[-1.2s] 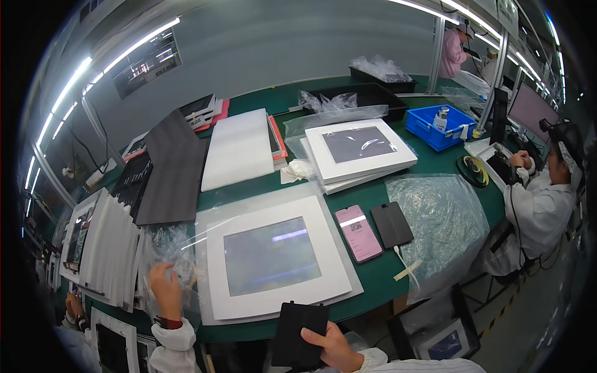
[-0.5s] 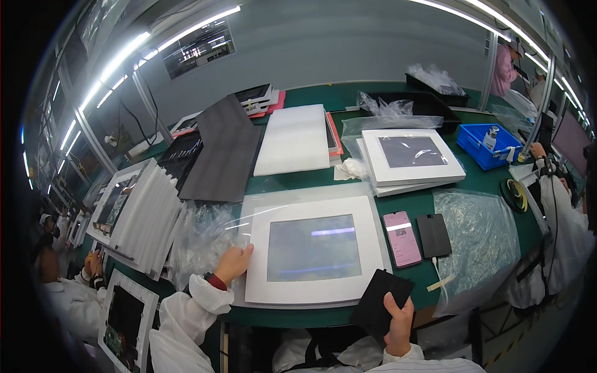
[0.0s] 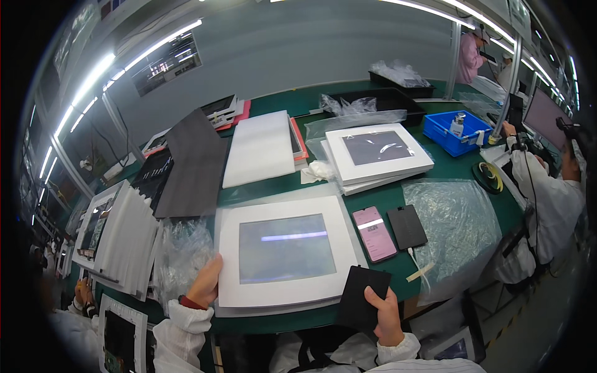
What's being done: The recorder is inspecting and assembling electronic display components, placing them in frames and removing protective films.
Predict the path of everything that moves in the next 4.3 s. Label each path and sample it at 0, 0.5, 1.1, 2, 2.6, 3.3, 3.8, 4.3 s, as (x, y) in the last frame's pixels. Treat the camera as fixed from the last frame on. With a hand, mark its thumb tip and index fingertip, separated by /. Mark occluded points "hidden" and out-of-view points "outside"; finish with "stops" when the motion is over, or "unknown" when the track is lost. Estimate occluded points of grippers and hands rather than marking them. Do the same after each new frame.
white-framed display panel: (285, 249) (282, 251) (372, 262) (472, 228) stops
small black cover plate: (363, 298) (366, 296) (445, 315) (479, 301) (479, 291) (361, 284) (363, 295) (349, 281)
white foam sheet: (259, 148) (259, 148) (259, 148) (259, 148) (259, 148) (259, 148) (257, 147) (183, 166)
left hand: (219, 254)/(232, 255) (212, 259)/(226, 257) (274, 269)/(286, 261) (439, 198)/(436, 203) (341, 209)/(340, 198) (228, 185)/(221, 188) (227, 168)/(230, 172) (162, 189)/(153, 183)
right hand: (368, 286)/(366, 279) (371, 284)/(369, 277) (458, 305)/(455, 292) (490, 294)/(487, 290) (490, 283)/(487, 278) (368, 276)/(368, 267) (343, 319)/(353, 299) (351, 286)/(345, 286)

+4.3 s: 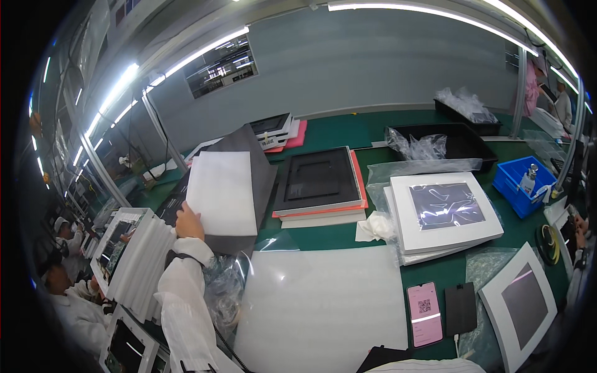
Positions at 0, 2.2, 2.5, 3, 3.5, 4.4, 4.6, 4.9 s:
small black cover plate: (382, 360) hidden hidden hidden (377, 361) (353, 361) (358, 367) (359, 372)
black-backed display housing: (317, 180) (317, 180) (317, 180) (315, 178) (316, 178) (241, 221) (244, 276) (274, 334)
left hand: (197, 212)/(187, 204) (298, 209)/(307, 196) (280, 196)/(270, 202) (264, 184)/(269, 198) (275, 180)/(282, 188) (171, 270)/(177, 255) (179, 336)/(168, 310) (218, 372)/(228, 356)

